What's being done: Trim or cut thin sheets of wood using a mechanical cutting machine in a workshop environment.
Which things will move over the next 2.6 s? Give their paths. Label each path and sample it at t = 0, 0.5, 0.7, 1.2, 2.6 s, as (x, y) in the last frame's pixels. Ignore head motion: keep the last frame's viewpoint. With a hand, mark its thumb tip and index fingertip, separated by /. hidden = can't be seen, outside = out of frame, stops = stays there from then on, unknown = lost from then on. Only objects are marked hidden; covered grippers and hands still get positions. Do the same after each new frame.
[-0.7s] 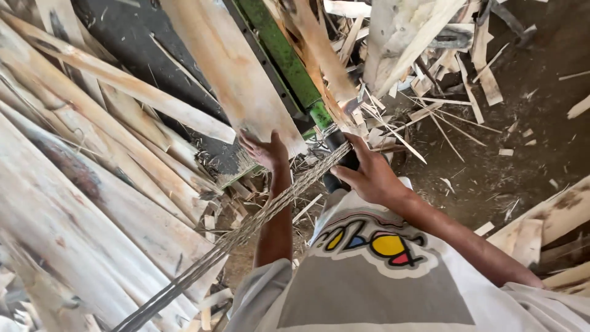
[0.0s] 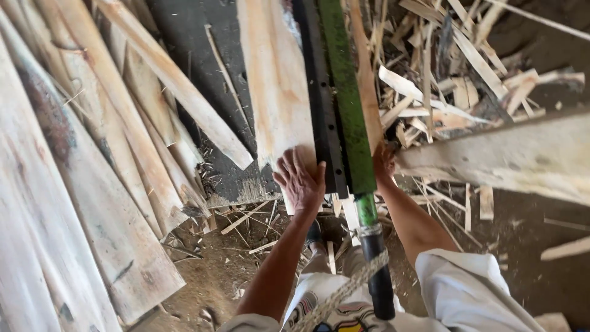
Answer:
green cutter lever with black handle: (353, 115) (353, 115) (353, 115) (353, 115) (398, 133)
wide pale wood veneer sheet: (277, 88) (298, 77) (297, 80) (292, 93) (298, 145)
narrow wood veneer strip with dark stain: (366, 78) (379, 90) (387, 97) (420, 126) hidden
left hand: (327, 161)/(293, 147) (337, 164)/(308, 148) (337, 167)/(310, 149) (321, 163)/(317, 152) (278, 206)/(295, 190)
right hand: (364, 153)/(382, 139) (393, 163)/(388, 161) (403, 192)/(404, 174) (434, 220)/(436, 195) (415, 265)/(397, 226)

